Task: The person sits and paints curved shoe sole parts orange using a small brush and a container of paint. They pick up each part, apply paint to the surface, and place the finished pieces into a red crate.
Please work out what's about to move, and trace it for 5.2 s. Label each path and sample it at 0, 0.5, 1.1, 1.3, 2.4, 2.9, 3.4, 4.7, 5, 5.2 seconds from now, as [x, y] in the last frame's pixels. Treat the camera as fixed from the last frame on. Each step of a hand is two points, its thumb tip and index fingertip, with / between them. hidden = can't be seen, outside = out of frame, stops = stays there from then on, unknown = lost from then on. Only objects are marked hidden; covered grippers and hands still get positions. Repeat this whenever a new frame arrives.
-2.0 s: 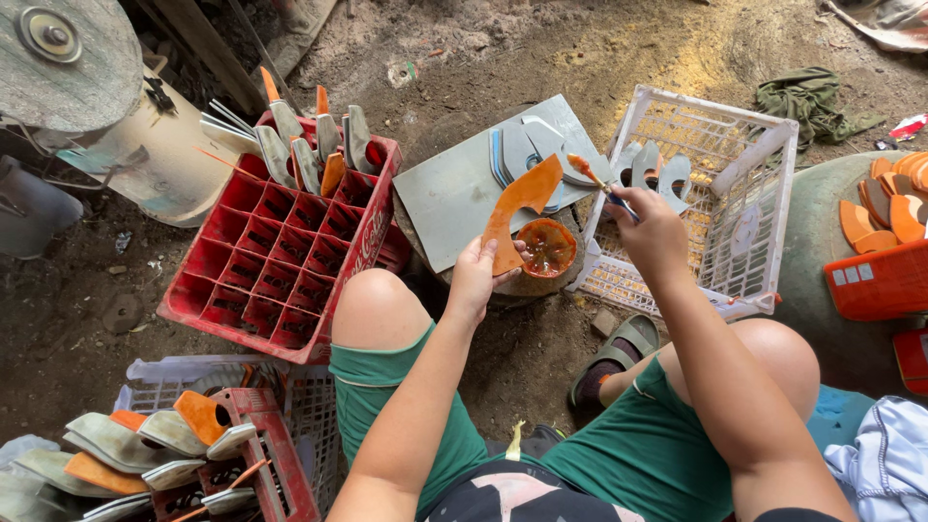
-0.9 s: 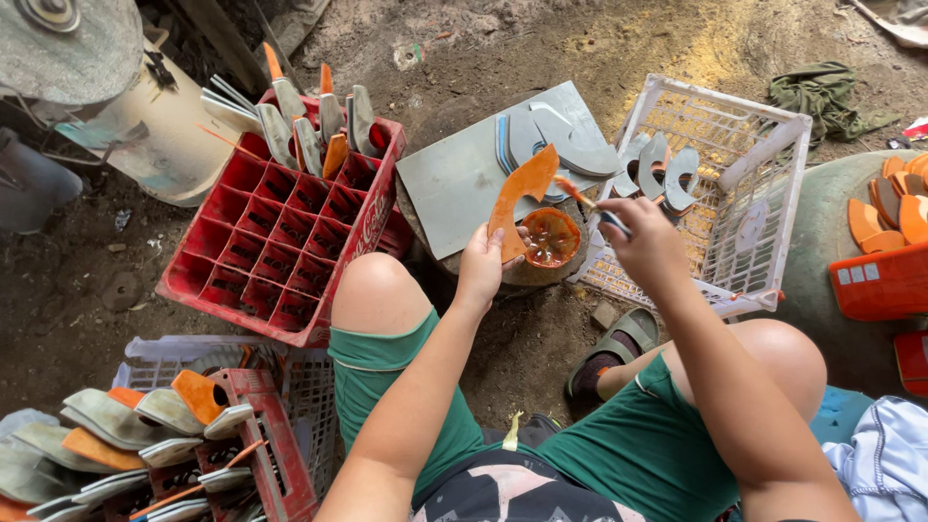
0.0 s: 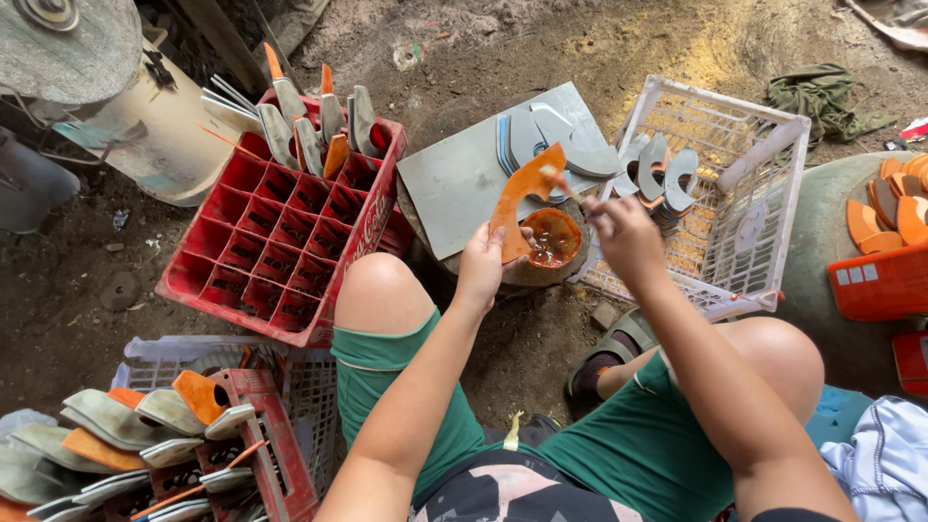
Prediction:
orange curved sole part: [515, 191] [515, 196] [519, 200] [523, 204] [489, 207] [520, 190] [532, 192] [548, 208] [547, 207] [538, 200]
small blue-handled paintbrush: [580, 202] [558, 219] [588, 197] [548, 222] [569, 245] [619, 201] [578, 225] [591, 207] [592, 204] [582, 207]
left hand: [499, 230]/[514, 222] [499, 230]/[514, 225] [501, 233]/[517, 229] [503, 236]/[518, 231] [463, 219]/[487, 220] [510, 217]/[510, 210] [505, 241]/[513, 215] [516, 251]/[528, 222] [514, 248]/[522, 220] [510, 243]/[516, 218]
right hand: [588, 221]/[588, 212] [579, 234]/[578, 221] [590, 215]/[590, 205] [568, 236]/[564, 224] [586, 258]/[579, 247] [627, 226]/[629, 200] [595, 239]/[593, 223] [586, 220]/[587, 211] stops

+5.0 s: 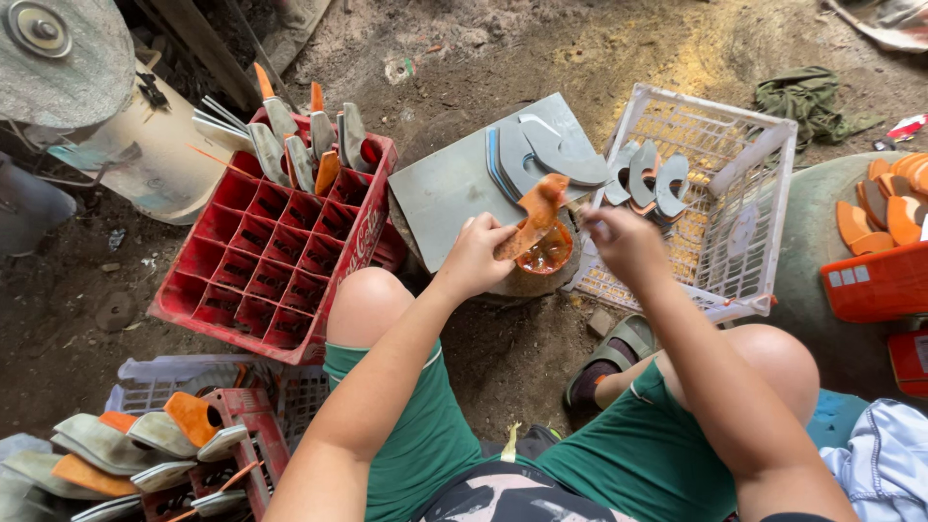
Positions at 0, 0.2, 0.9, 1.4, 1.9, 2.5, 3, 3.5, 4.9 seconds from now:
orange curved sole part: [538, 216] [530, 210] [535, 212] [518, 187] [510, 170] [574, 149] [561, 239] [521, 214] [534, 212]
small blue-handled paintbrush: [583, 213] [573, 216] [598, 195] [539, 239] [587, 199] [637, 163] [588, 189] [560, 248] [562, 247]
left hand: [507, 258]/[514, 229] [503, 252]/[508, 227] [506, 262]/[511, 230] [516, 246]/[510, 221] [526, 220]/[511, 196] [546, 229]/[558, 222] [510, 244]/[527, 223] [503, 263]/[494, 238] [509, 257]/[506, 231]
right hand: [577, 233]/[578, 227] [573, 233]/[572, 224] [598, 225]/[597, 210] [560, 258]/[557, 245] [586, 225]/[585, 218] [604, 188]/[598, 199] [579, 220]/[584, 225] [578, 262]/[575, 249] [583, 255]/[580, 251]

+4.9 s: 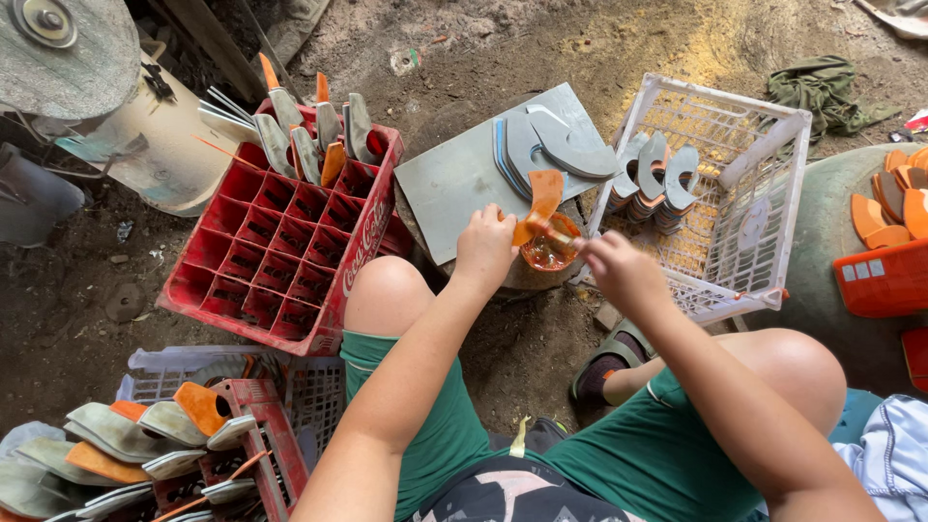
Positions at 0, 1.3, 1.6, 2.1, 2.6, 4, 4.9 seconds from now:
orange curved sole part: [541, 204] [541, 225] [540, 237] [533, 229] [542, 240] [518, 198] [490, 224]
small blue-handled paintbrush: [568, 241] [579, 227] [577, 215] [573, 240] [587, 223] [586, 230] [559, 246]
left hand: [515, 250]/[511, 224] [496, 253]/[507, 233] [495, 265]/[505, 245] [490, 254]/[504, 235] [496, 259]/[504, 248] [497, 248]/[496, 211] [480, 235]/[498, 232]

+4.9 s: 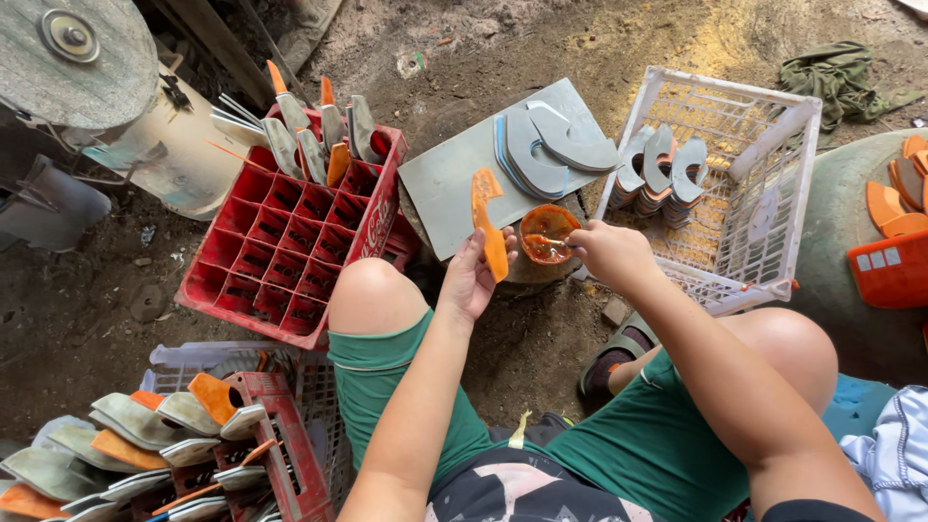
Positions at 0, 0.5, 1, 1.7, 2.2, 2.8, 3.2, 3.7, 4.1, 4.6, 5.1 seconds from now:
orange curved sole part: [487, 222] [496, 227] [500, 218] [528, 213] [532, 219] [519, 214] [514, 215] [517, 220] [523, 222] [526, 223] [517, 219]
small blue-handled paintbrush: [557, 242] [566, 230] [599, 192] [588, 195] [578, 219] [583, 206] [567, 220] [580, 214] [558, 219] [598, 205] [607, 192]
left hand: [478, 232]/[496, 229] [501, 241]/[500, 233] [479, 230]/[517, 228] [511, 226]/[537, 224] [515, 227]/[540, 227] [504, 229]/[535, 226] [501, 230]/[527, 226] [506, 237]/[531, 228] [509, 236]/[535, 230] [509, 237]/[535, 233] [497, 228]/[528, 232]
right hand: [577, 252]/[572, 245] [581, 240]/[580, 234] [614, 219]/[610, 208] [584, 218]/[589, 211] [579, 227]/[581, 218] [586, 226]/[588, 217] [586, 236]/[577, 236] [584, 226]/[591, 212] [571, 233]/[573, 222] [605, 222]/[604, 217] [618, 215]/[616, 204]

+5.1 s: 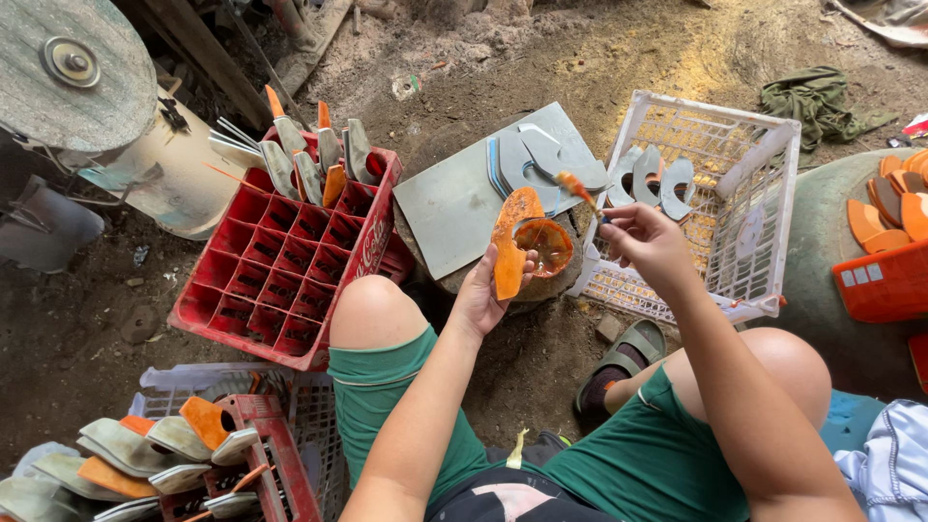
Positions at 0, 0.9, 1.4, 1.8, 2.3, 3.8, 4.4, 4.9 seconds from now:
orange curved sole part: [508, 236] [510, 241] [502, 232] [423, 176] [276, 207] hidden hidden hidden
small blue-handled paintbrush: [594, 209] [559, 239] [568, 233] [556, 254] [550, 252] [566, 244] stops
left hand: [488, 246]/[519, 249] [492, 251]/[519, 249] [488, 250]/[510, 244] [428, 242]/[411, 219] [240, 247]/[222, 212] [391, 155]/[389, 147] [402, 151]/[409, 144] [404, 150]/[410, 139]
right hand: [606, 231]/[604, 220] [563, 251]/[566, 239] [580, 247]/[580, 238] [576, 264]/[587, 252] [554, 256]/[583, 237] [531, 193]/[540, 190] [540, 197]/[549, 195] [552, 195]/[564, 192]

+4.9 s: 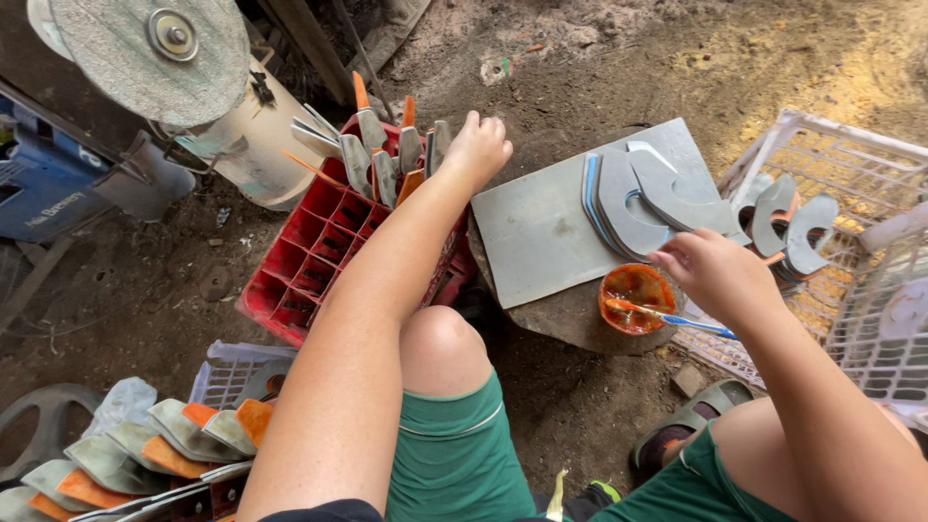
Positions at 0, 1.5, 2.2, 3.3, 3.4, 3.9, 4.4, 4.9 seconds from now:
small blue-handled paintbrush: [667, 318] [667, 318] [667, 318] [667, 318] [667, 318] [667, 318] [667, 318] [639, 325]
gray curved sole parts: [621, 207] [547, 229] [524, 236] [664, 246] [676, 253] [675, 268] [671, 264] [616, 256]
blue curved sole part: hidden [516, 212] [519, 237] [520, 258] stops
left hand: [489, 158]/[498, 146] [538, 211]/[551, 222] [517, 240]/[531, 247] [623, 287]/[639, 260] [635, 295]/[654, 270] [631, 317]/[635, 272] [616, 318]/[630, 273] [582, 308]/[584, 270]
right hand: [652, 259]/[666, 255] [549, 223]/[544, 229] [553, 238]/[579, 217] [704, 210]/[670, 200] [720, 200]/[680, 204] [708, 207]/[691, 220] [711, 211]/[675, 222] [658, 334]/[664, 317]

